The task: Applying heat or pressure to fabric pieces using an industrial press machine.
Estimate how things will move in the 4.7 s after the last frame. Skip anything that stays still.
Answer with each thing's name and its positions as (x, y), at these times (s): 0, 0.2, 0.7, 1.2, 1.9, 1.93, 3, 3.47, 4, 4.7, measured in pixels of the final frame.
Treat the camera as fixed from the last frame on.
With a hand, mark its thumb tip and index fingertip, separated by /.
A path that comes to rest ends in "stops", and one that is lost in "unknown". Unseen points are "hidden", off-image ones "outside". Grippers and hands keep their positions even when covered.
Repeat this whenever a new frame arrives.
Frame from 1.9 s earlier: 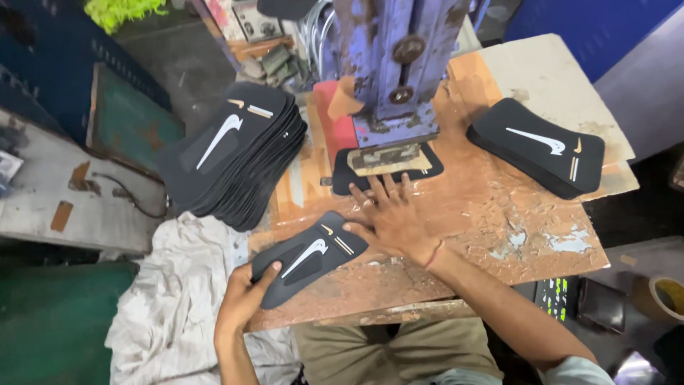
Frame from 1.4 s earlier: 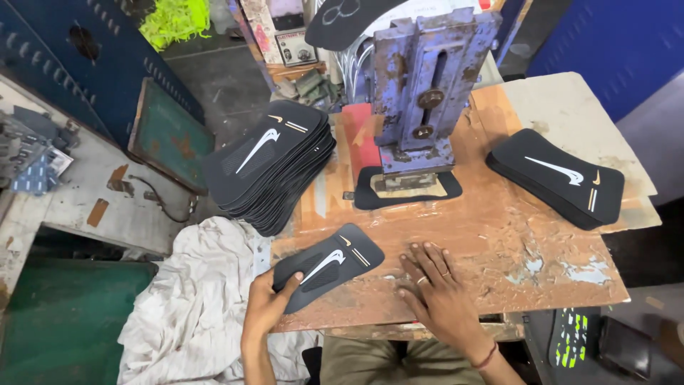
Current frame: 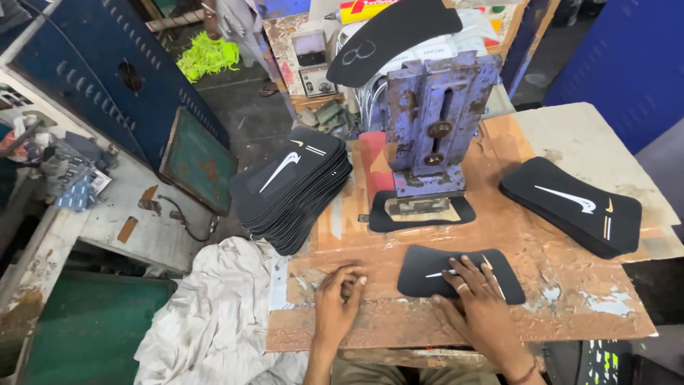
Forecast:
black fabric piece with white swoosh: (421, 211) (421, 211) (421, 211) (427, 232) (346, 312) (347, 312) (283, 179) stops
black fabric piece with white swoosh: (460, 275) (456, 273) (460, 275) (461, 280) (422, 220) stops
black fabric piece with white swoosh: (571, 202) (571, 202) (571, 202) (571, 202) (571, 202) (571, 202) (571, 202) (571, 202) (556, 222) (450, 279)
left hand: (362, 279)/(359, 268) (362, 278)/(359, 268) (359, 272)/(349, 248) (379, 236)/(376, 225) (316, 309)/(317, 307) (316, 308)/(318, 307) (259, 228)/(215, 199) unknown
right hand: (439, 299)/(448, 274) (433, 296)/(442, 275) (437, 301)/(445, 276) (411, 343)/(421, 296) (376, 273)/(387, 236) (376, 272)/(387, 236) (415, 326)/(417, 290) (414, 327)/(415, 293) (552, 248)/(555, 221) (424, 303)/(433, 280)

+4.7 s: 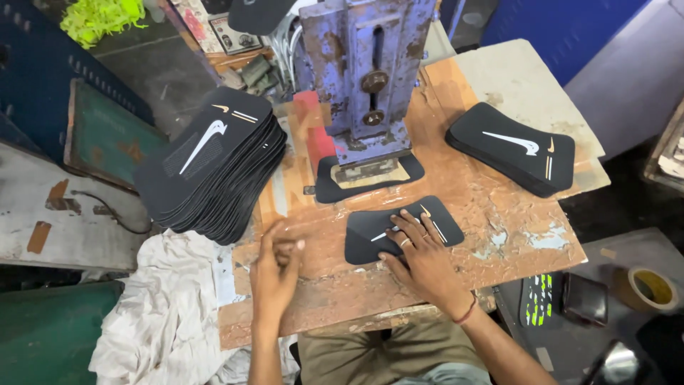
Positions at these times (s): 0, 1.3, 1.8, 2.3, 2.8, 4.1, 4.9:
black fabric piece with white swoosh: (370, 176) (294, 271) (191, 129) (200, 141) stops
black fabric piece with white swoosh: (404, 230) (368, 172) (370, 168) (370, 168) (370, 168) (370, 168) (306, 294)
black fabric piece with white swoosh: (513, 144) (513, 144) (513, 144) (513, 144) (446, 210) (406, 224) (375, 178)
left hand: (302, 243)/(282, 221) (266, 280)/(268, 272) (159, 156)/(132, 132) (287, 238)/(276, 223) (324, 250)/(317, 237) (317, 205)/(303, 189) (271, 295)/(272, 290)
right hand: (382, 257)/(389, 233) (346, 242)/(344, 203) (380, 277)/(376, 239) (400, 256)/(397, 226) (438, 230)/(436, 207) (387, 253)/(390, 222) (341, 242)/(341, 198)

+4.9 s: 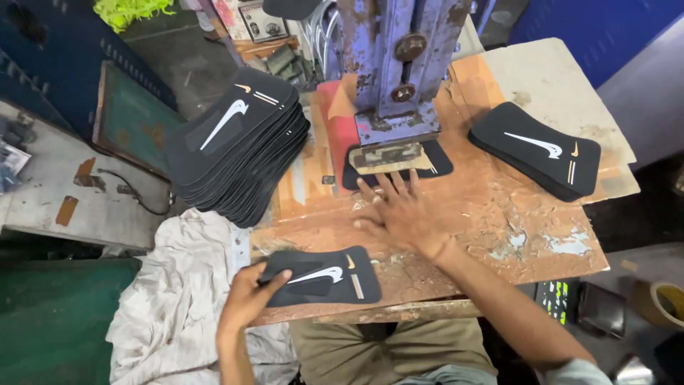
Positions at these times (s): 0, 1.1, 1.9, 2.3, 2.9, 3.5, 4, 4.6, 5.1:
black fabric piece with white swoosh: (320, 276) (315, 245) (234, 117) stops
black fabric piece with white swoosh: (398, 165) (396, 159) (396, 159) (396, 159) (396, 159) (396, 159) (330, 230) (321, 256) (321, 249)
black fabric piece with white swoosh: (537, 147) (537, 147) (537, 147) (511, 148) (435, 222) (442, 225) (437, 236) (397, 165) (396, 165)
left hand: (285, 274)/(285, 269) (271, 251)/(282, 248) (184, 143)/(136, 118) (331, 236)/(327, 223) (333, 237)/(330, 225) (336, 200)/(324, 179) (289, 251)/(285, 237) (293, 263)/(294, 261) (290, 257)/(289, 246)
right hand: (358, 227)/(362, 183) (396, 266)/(398, 231) (402, 264)/(401, 229) (513, 173)/(532, 143) (415, 245)/(425, 223) (423, 247)/(429, 225) (394, 304)/(404, 255) (353, 228)/(362, 185) (391, 276)/(390, 237)

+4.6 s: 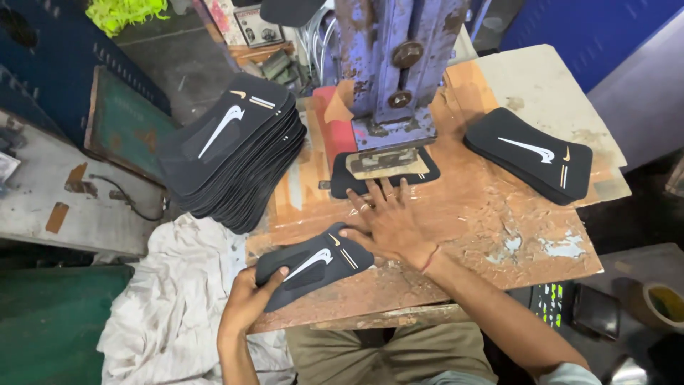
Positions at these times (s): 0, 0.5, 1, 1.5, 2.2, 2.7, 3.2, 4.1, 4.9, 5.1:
black fabric piece with white swoosh: (313, 264) (312, 258) (218, 125) (223, 135) stops
black fabric piece with white swoosh: (385, 171) (384, 171) (384, 171) (384, 171) (384, 171) (384, 171) (384, 171) (303, 264) stops
black fabric piece with white swoosh: (530, 151) (530, 151) (530, 151) (530, 151) (536, 143) (423, 226) (416, 228) (385, 173) stops
left hand: (285, 272)/(285, 270) (281, 266)/(280, 255) (182, 151)/(163, 131) (329, 257)/(300, 223) (390, 296)/(393, 278) (324, 251)/(323, 251) (327, 203)/(312, 184) (274, 274)/(277, 267) (274, 274)/(276, 267) (276, 277)/(273, 271)
right hand: (344, 235)/(351, 192) (383, 281)/(381, 242) (383, 278)/(384, 244) (388, 277)/(387, 244) (511, 169)/(550, 132) (409, 253)/(417, 226) (403, 251)/(410, 227) (342, 234)/(350, 192) (401, 274)/(402, 268) (403, 273)/(402, 268)

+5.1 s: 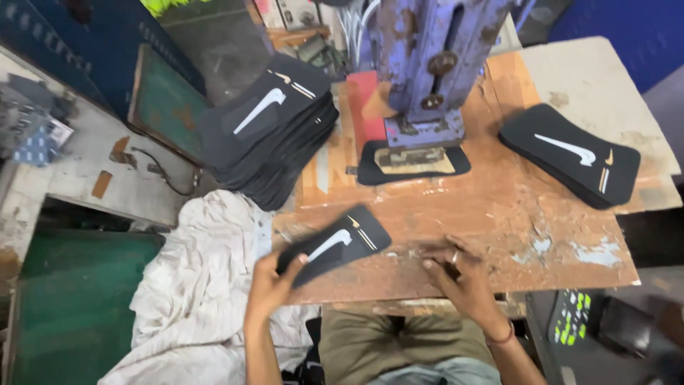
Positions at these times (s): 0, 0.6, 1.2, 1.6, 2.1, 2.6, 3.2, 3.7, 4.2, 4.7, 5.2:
black fabric piece with white swoosh: (332, 245) (266, 114) stops
black fabric piece with white swoosh: (414, 161) (414, 161) (414, 161) (414, 161) (414, 161) (414, 161) (420, 163) (324, 269) stops
black fabric piece with white swoosh: (571, 151) (571, 151) (571, 151) (571, 151) (571, 151) (525, 191) (474, 230) (474, 230) (478, 231) (482, 236) (482, 239)
left hand: (302, 256)/(299, 252) (241, 150)/(212, 133) (417, 280)/(417, 261) (416, 286)/(413, 281) (412, 302)/(408, 293) (333, 243)/(339, 256) (370, 175)/(366, 166) (278, 284)/(265, 268) (427, 213)/(414, 179) (439, 226)/(427, 190) (373, 276)/(370, 272)
right hand: (429, 264)/(428, 259) (429, 263)/(428, 253) (431, 277)/(431, 265) (428, 290)/(429, 259) (436, 296)/(434, 267) (520, 215)/(517, 199) (460, 253)/(466, 239) (457, 249)/(464, 238) (460, 251)/(467, 241) (463, 250)/(470, 242) (459, 258)/(466, 246)

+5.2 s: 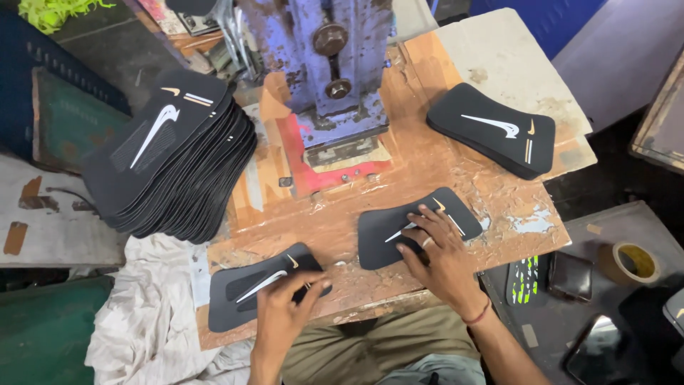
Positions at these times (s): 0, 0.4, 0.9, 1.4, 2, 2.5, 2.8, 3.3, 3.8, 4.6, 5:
black fabric piece with white swoosh: (267, 287) (267, 287) (267, 287) (274, 288) (161, 132) stops
black fabric piece with white swoosh: (418, 228) (358, 187) (345, 167) (345, 165) (345, 165) (345, 165) (345, 165) (345, 165) (345, 165) (268, 267) (270, 266)
black fabric piece with white swoosh: (493, 126) (493, 126) (493, 126) (493, 126) (493, 126) (493, 126) (468, 151) (389, 226) (388, 225) (352, 160) (348, 160)
left hand: (320, 283)/(316, 279) (278, 246)/(266, 210) (286, 199)/(291, 176) (261, 295)/(247, 282) outside (283, 275)/(287, 271) (284, 263)/(285, 263) (282, 260)/(282, 262) (286, 203)/(267, 183) (247, 283)/(247, 275) (250, 279)/(252, 276)
right hand: (402, 250)/(407, 236) (337, 257)/(336, 209) (319, 228)/(320, 188) (372, 270)/(369, 239) (378, 269)/(379, 245) (425, 206)/(435, 183) (472, 176)/(469, 161) (370, 255)/(377, 233) (371, 257)/(377, 233) (319, 232)/(317, 183) (313, 225)/(317, 184)

